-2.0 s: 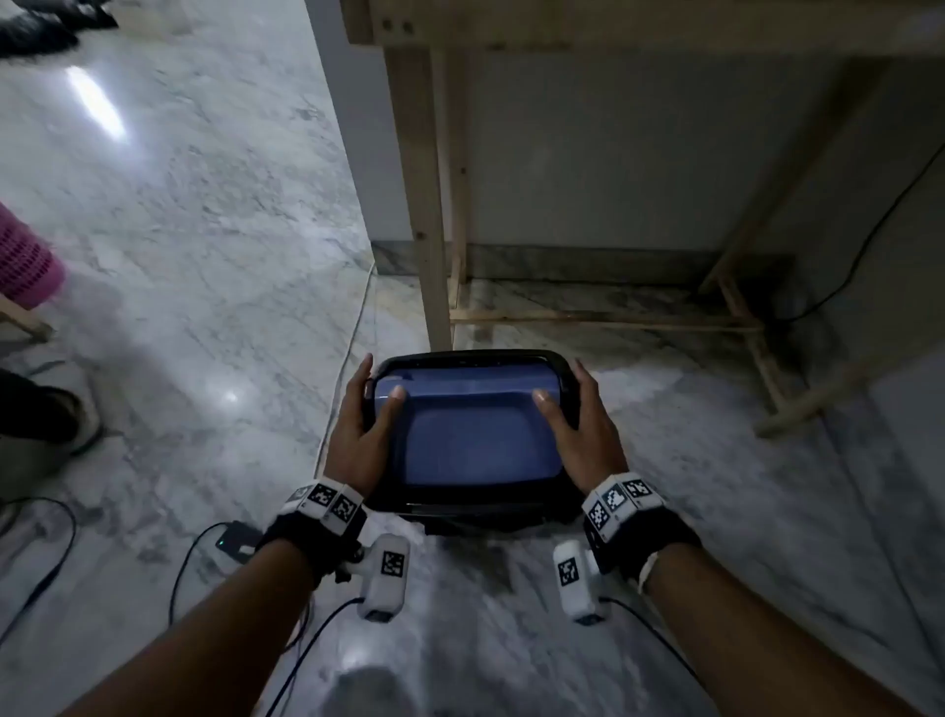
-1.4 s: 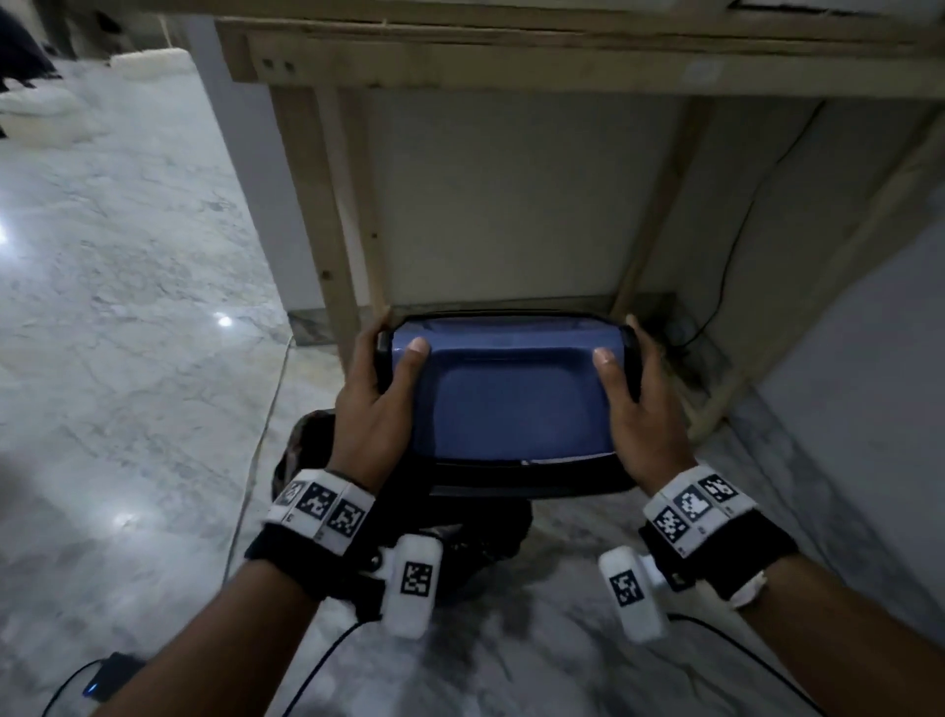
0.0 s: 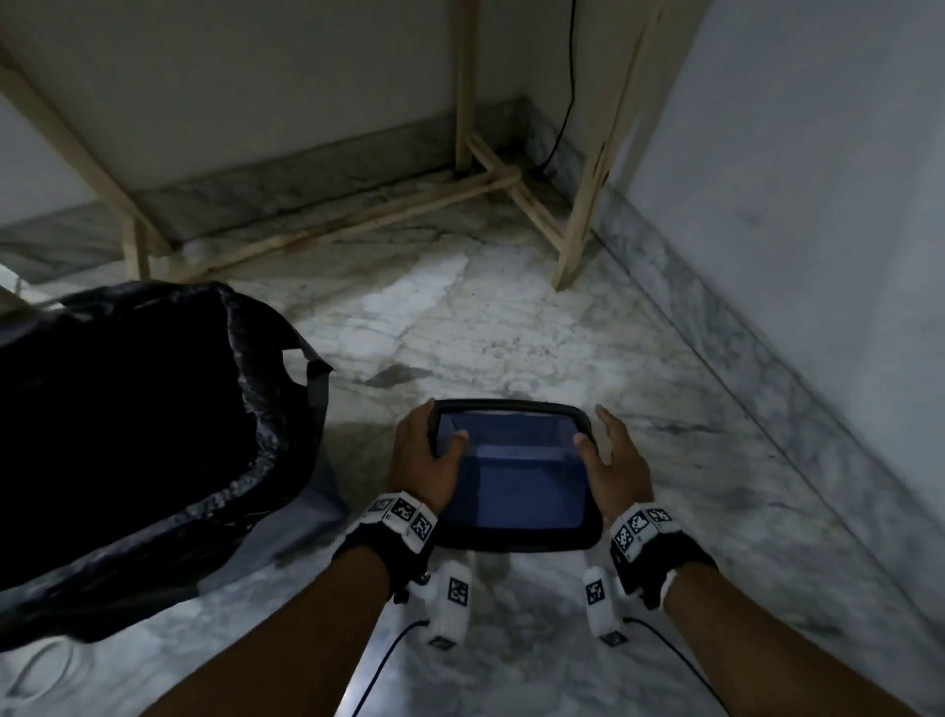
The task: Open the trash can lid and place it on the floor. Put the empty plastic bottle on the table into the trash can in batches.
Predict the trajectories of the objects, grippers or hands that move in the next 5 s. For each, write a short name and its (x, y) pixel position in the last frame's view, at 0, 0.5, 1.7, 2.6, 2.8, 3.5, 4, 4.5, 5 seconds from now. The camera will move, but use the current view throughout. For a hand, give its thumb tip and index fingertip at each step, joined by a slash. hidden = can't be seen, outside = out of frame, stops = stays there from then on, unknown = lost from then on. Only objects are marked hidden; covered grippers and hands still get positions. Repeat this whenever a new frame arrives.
blue and black trash can lid: (514, 473) (503, 440) stops
left hand: (460, 431)/(431, 403) outside unknown
right hand: (579, 433)/(597, 407) outside unknown

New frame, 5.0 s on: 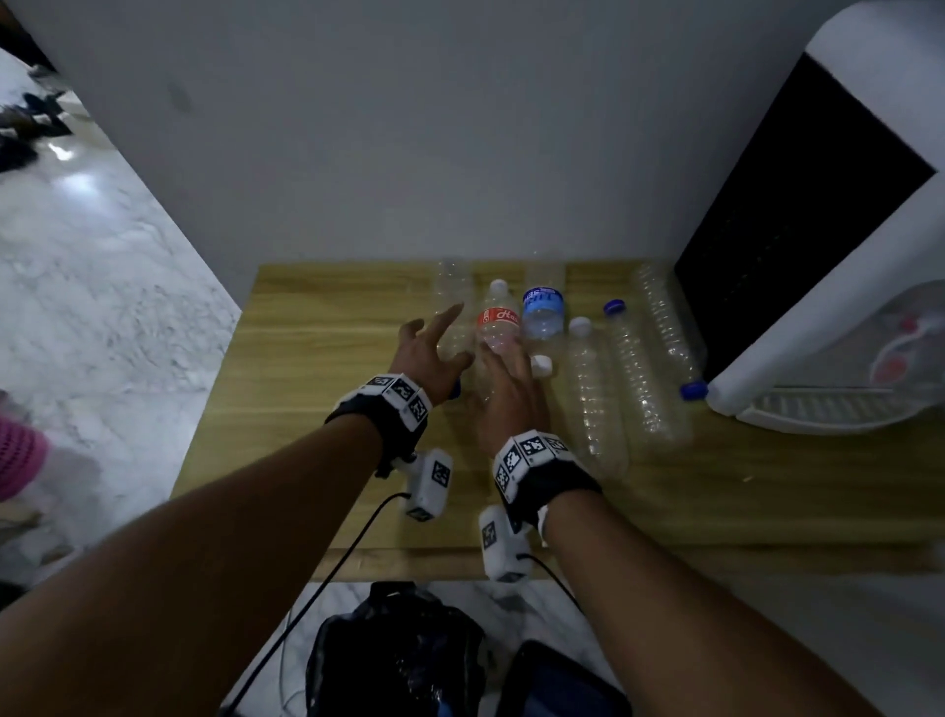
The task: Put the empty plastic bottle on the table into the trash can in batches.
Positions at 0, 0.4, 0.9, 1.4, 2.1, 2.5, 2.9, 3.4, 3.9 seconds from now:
clear bottle with dark blue cap: (453, 313) (446, 347) (300, 678) outside outside hidden hidden hidden hidden
clear bottle with red label: (501, 337) (497, 352) (375, 671) outside (388, 699) stops
clear ribbed bottle with white cap: (594, 396) (594, 396) (594, 396) (594, 396) (594, 396) (594, 396) (594, 396) (592, 389) (578, 385)
left hand: (466, 354)/(455, 306) (461, 379)/(448, 330) outside/(284, 664) outside outside outside (360, 634)/(372, 583) (546, 363)/(530, 322) (550, 339)/(545, 297)
right hand: (478, 401)/(480, 338) (477, 409)/(488, 354) outside/(370, 684) outside outside/(418, 710) outside (477, 673)/(503, 599) (574, 451)/(596, 396) (562, 436)/(574, 381)

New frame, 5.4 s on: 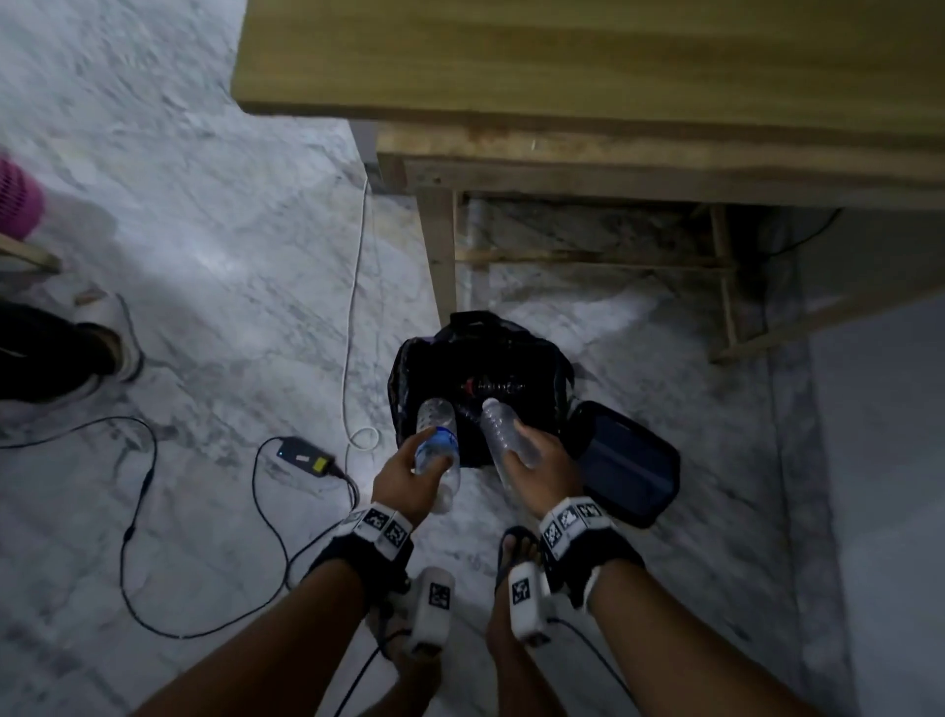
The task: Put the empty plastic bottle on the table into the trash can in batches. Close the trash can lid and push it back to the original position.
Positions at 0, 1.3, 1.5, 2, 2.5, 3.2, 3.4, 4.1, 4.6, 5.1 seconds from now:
small bottle with blue label: (437, 448) hidden hidden hidden hidden (638, 400) hidden hidden hidden hidden
clear ribbed bottle with blue cap: outside outside outside outside outside (621, 77) (473, 322) (447, 415) stops
clear ribbed bottle with blue cap: outside outside outside outside outside (820, 140) (718, 336) (490, 397) (499, 412) (499, 412)
left hand: (453, 454)/(441, 431) (806, 56)/(790, 27) outside outside outside (711, 128)/outside (501, 414)/(506, 286) (482, 432)/(457, 403) (509, 444)/(507, 415) (611, 483)/(609, 460)
right hand: (503, 448)/(512, 427) outside outside outside outside (925, 187)/outside (785, 457)/(839, 319) (498, 431)/(503, 388) (591, 434)/(597, 405) (679, 483)/(696, 473)

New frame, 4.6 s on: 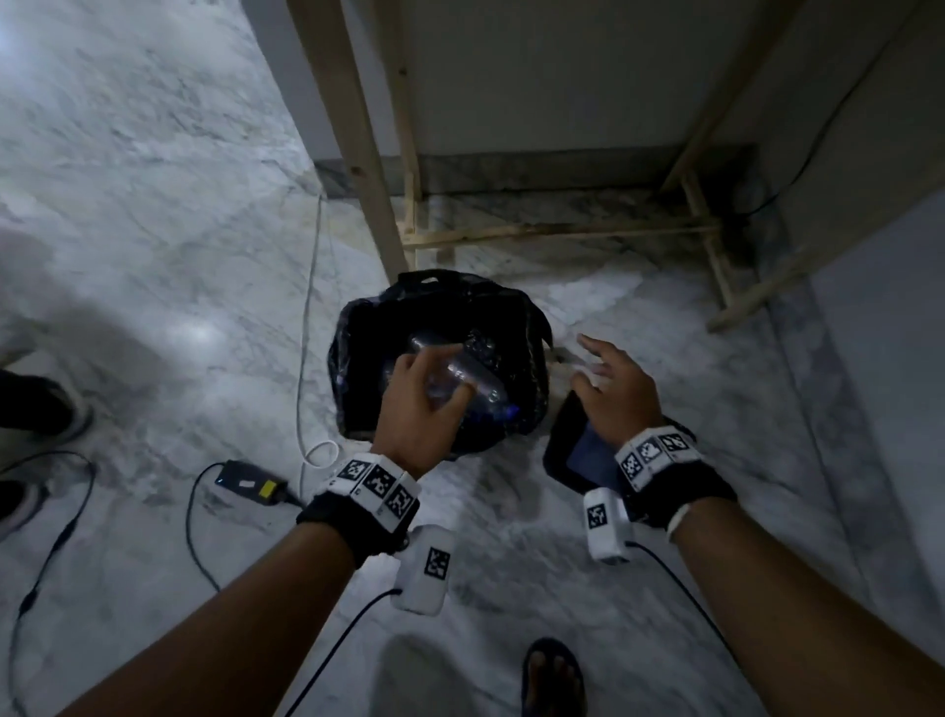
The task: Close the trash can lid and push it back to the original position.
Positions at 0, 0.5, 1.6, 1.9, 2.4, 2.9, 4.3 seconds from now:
blue and black trash can lid: (598, 451) (627, 457) (703, 444) (627, 379) (439, 348) (441, 359) (442, 377)
left hand: (469, 384)/(463, 351) (615, 456)/(610, 432) (668, 419)/(656, 379) (565, 352)/(545, 301) (360, 331)/(338, 298) (363, 340)/(335, 310) (322, 327)/(322, 298)
right hand: (576, 374)/(579, 341) (699, 448)/(717, 435) (801, 475)/(846, 463) (726, 399)/(781, 371) (478, 320)/(518, 296) (477, 324)/(513, 296) (546, 319)/(543, 304)

